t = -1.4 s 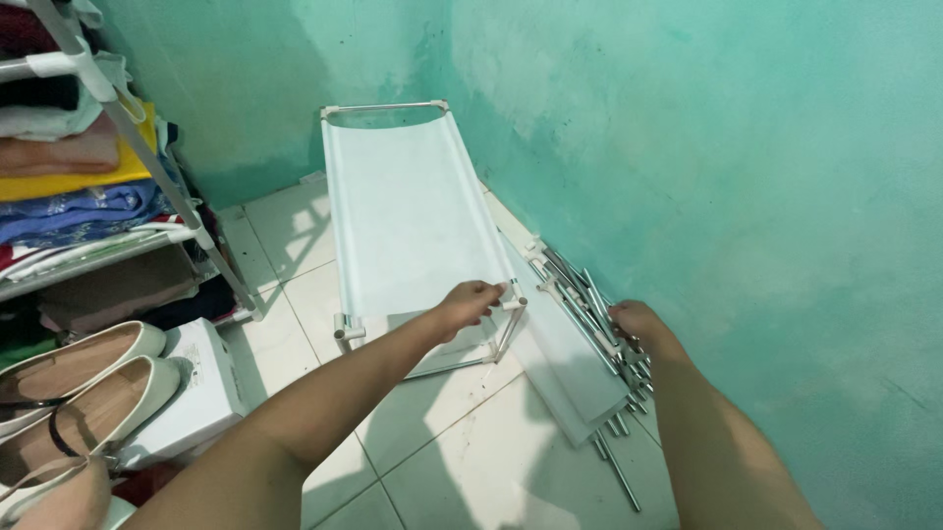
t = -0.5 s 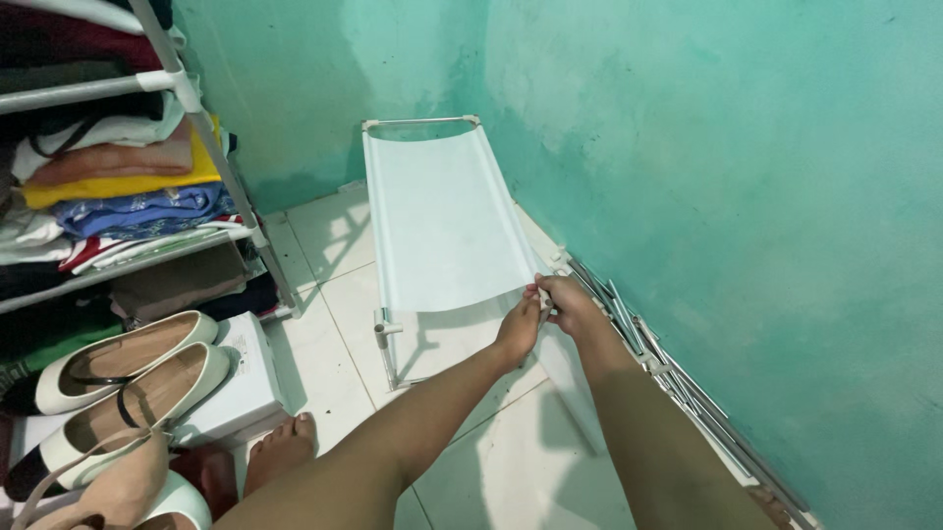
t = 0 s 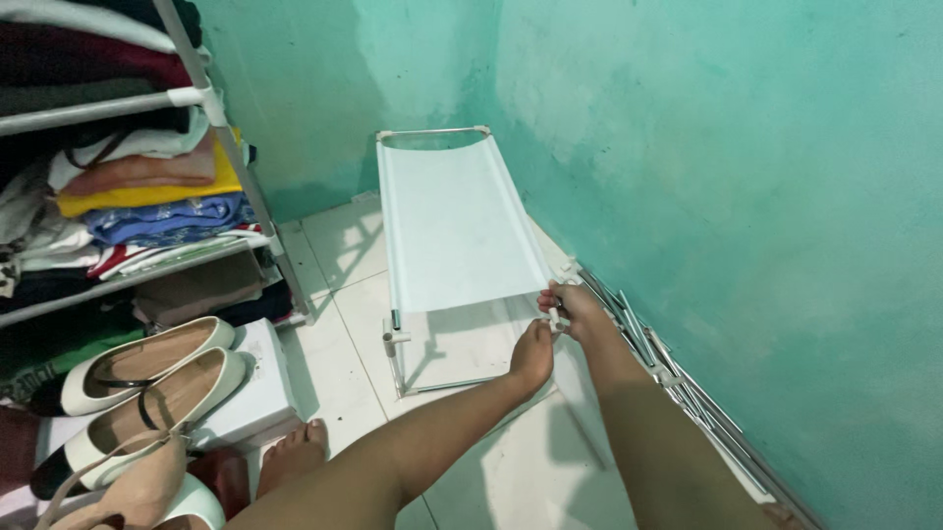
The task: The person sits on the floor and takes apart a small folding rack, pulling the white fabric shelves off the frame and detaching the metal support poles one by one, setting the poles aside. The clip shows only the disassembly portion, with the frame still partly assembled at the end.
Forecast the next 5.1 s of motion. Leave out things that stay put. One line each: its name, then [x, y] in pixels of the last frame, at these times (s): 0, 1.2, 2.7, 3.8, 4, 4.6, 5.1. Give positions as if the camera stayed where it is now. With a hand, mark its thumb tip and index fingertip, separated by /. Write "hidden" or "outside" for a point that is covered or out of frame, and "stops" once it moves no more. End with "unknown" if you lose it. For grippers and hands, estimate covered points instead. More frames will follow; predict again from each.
small metal rack with white fabric shelves: [461, 250] [451, 245] [439, 245] [442, 249] [443, 242] [441, 241] [422, 149]
left hand: [544, 317]/[552, 323] [397, 271]/[364, 268] [375, 279]/[379, 292] [376, 276]/[369, 291] [372, 266]/[364, 273] [363, 263]/[369, 274] [328, 234]/[334, 249]
right hand: [543, 273]/[537, 285] [537, 269]/[528, 273] [526, 246]/[528, 266] [514, 272]/[522, 279] [519, 268]/[519, 274] [516, 261]/[513, 278] [505, 246]/[512, 270]

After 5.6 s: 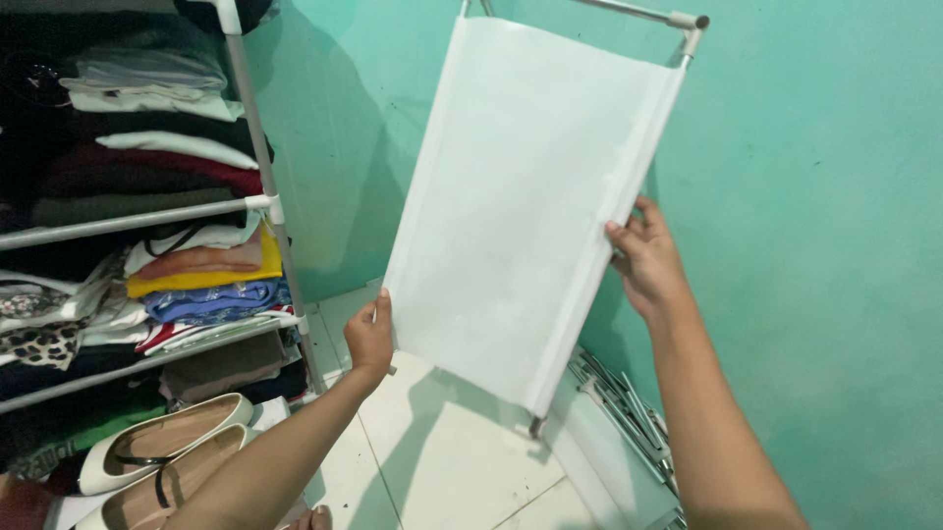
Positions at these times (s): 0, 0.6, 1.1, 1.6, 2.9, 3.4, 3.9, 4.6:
small metal rack with white fabric shelves: [523, 221] [572, 341] [587, 353] [476, 314] [438, 354] [442, 353] [461, 355] [459, 354]
left hand: [384, 295]/[384, 322] [420, 319]/[414, 332] [436, 268]/[453, 272] [439, 284]/[449, 262] [382, 367]/[405, 355] [381, 367]/[408, 351] [397, 361]/[422, 337] [404, 357]/[428, 336]
right hand: [609, 225]/[621, 201] [626, 223]/[633, 212] [573, 235]/[580, 225] [458, 283]/[458, 274] [475, 305]/[466, 312] [397, 405]/[377, 402] [382, 462]/[350, 446] [381, 449]/[348, 433]

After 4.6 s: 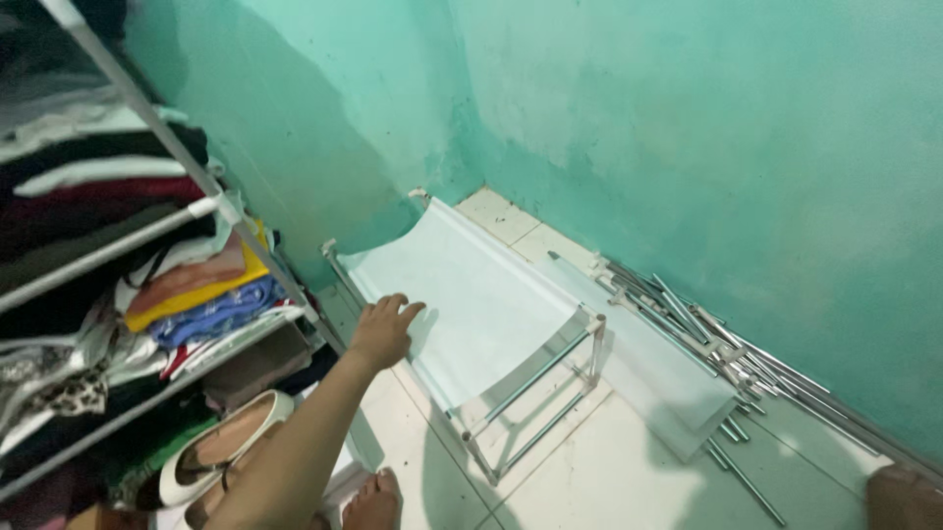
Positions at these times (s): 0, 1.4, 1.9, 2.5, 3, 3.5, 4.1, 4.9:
small metal rack with white fabric shelves: [464, 317] [455, 314] [449, 317] [449, 321] [444, 286] [441, 284] [449, 284] [450, 280]
left hand: [399, 337]/[422, 305] [395, 335]/[412, 304] [386, 337]/[400, 301] [411, 348]/[427, 369] [395, 294]/[405, 315] [398, 328]/[400, 345] [387, 315]/[414, 331] [386, 312]/[407, 335]
right hand: [397, 450]/[359, 437] [373, 448]/[347, 447] [383, 435]/[363, 439] [483, 305]/[482, 310] [442, 374]/[439, 372] [409, 370]/[409, 370] [409, 370]/[411, 364] [392, 368]/[390, 363]

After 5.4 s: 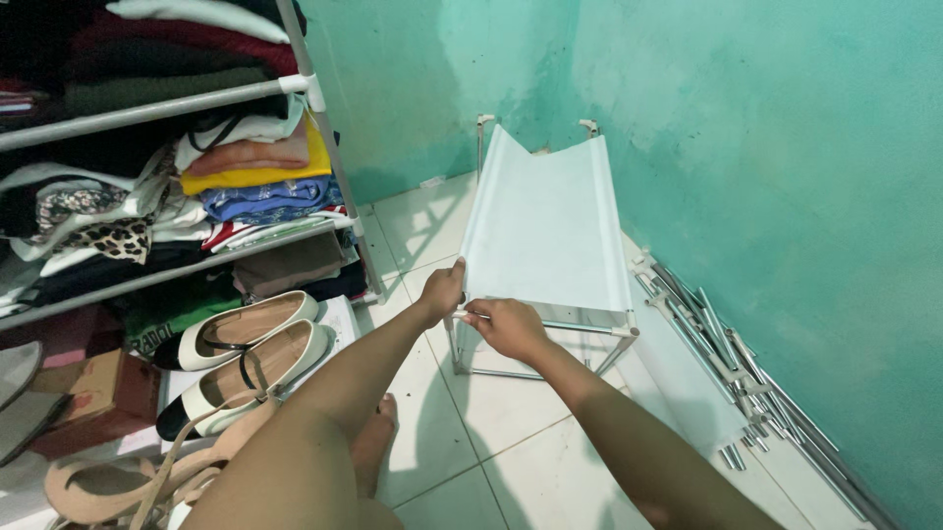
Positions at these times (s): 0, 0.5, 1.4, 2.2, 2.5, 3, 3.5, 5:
small metal rack with white fabric shelves: [547, 244] [549, 243] [548, 238] [534, 257] [536, 252] [558, 254] [543, 258] [512, 254]
left hand: [462, 255]/[470, 286] [464, 254]/[469, 287] [461, 249]/[463, 274] [439, 284]/[438, 295] [450, 283]/[451, 296] [478, 267]/[480, 279] [476, 259]/[482, 271] [473, 279]/[468, 281]
right hand: [464, 317]/[468, 314] [467, 315]/[466, 311] [496, 316]/[505, 310] [660, 288]/[661, 288] [577, 265]/[576, 260] [481, 315]/[489, 320] [448, 331]/[465, 332] [448, 340]/[460, 332]

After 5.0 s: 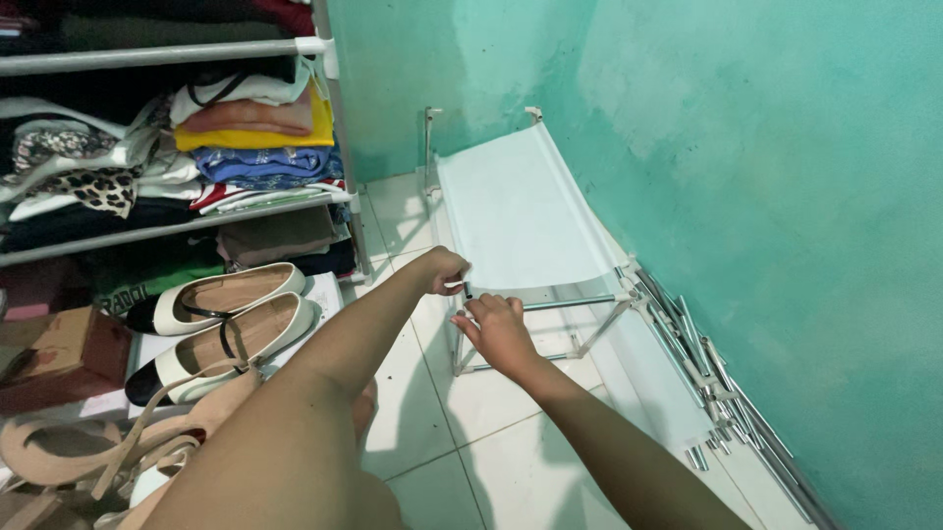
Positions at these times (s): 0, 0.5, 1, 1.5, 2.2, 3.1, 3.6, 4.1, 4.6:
small metal rack with white fabric shelves: [523, 243] [525, 246] [529, 243] [539, 248] [532, 247] [539, 248] [535, 251] [542, 252] [543, 253]
left hand: [480, 265]/[475, 266] [474, 298]/[472, 286] [489, 282]/[479, 303] [462, 298]/[472, 294] [454, 308]/[459, 304] [457, 310]/[464, 305] [463, 301]/[472, 300] [575, 323]/[584, 297] [576, 325]/[585, 319]
right hand: [456, 320]/[467, 313] [481, 319]/[478, 308] [476, 312]/[465, 296] [473, 306]/[477, 302] [467, 307]/[468, 303] [475, 309]/[481, 309] [510, 288]/[507, 287] [634, 266]/[633, 284] [624, 271]/[617, 286]

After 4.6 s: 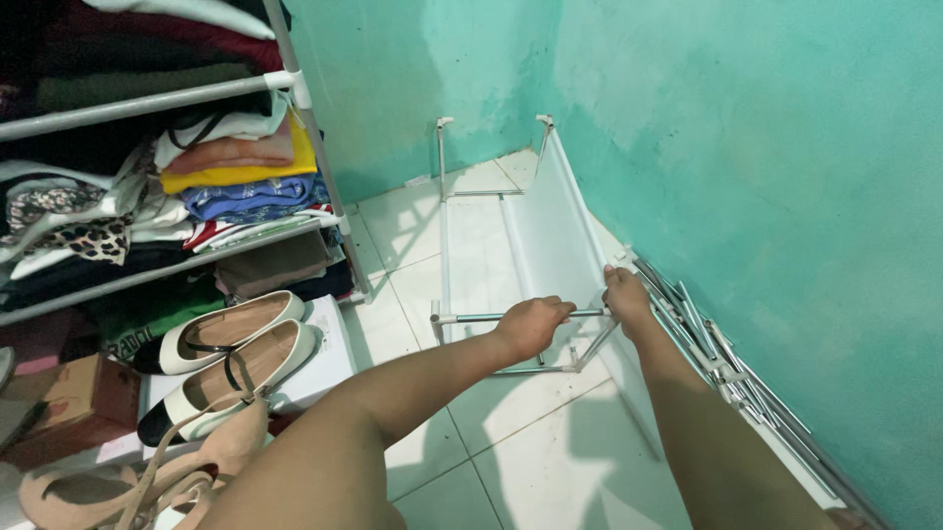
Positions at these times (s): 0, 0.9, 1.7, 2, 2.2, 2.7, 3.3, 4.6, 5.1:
left hand: [561, 321]/[570, 314] [575, 308]/[562, 330] [550, 322]/[548, 316] [560, 315]/[552, 321] [562, 308]/[554, 329] [552, 318]/[547, 313] [555, 301]/[547, 323] [551, 307]/[537, 328] [548, 304]/[539, 323]
right hand: [605, 262]/[601, 278] [601, 262]/[596, 285] [600, 268]/[596, 296] [600, 268]/[598, 296] [594, 268]/[592, 297] stops

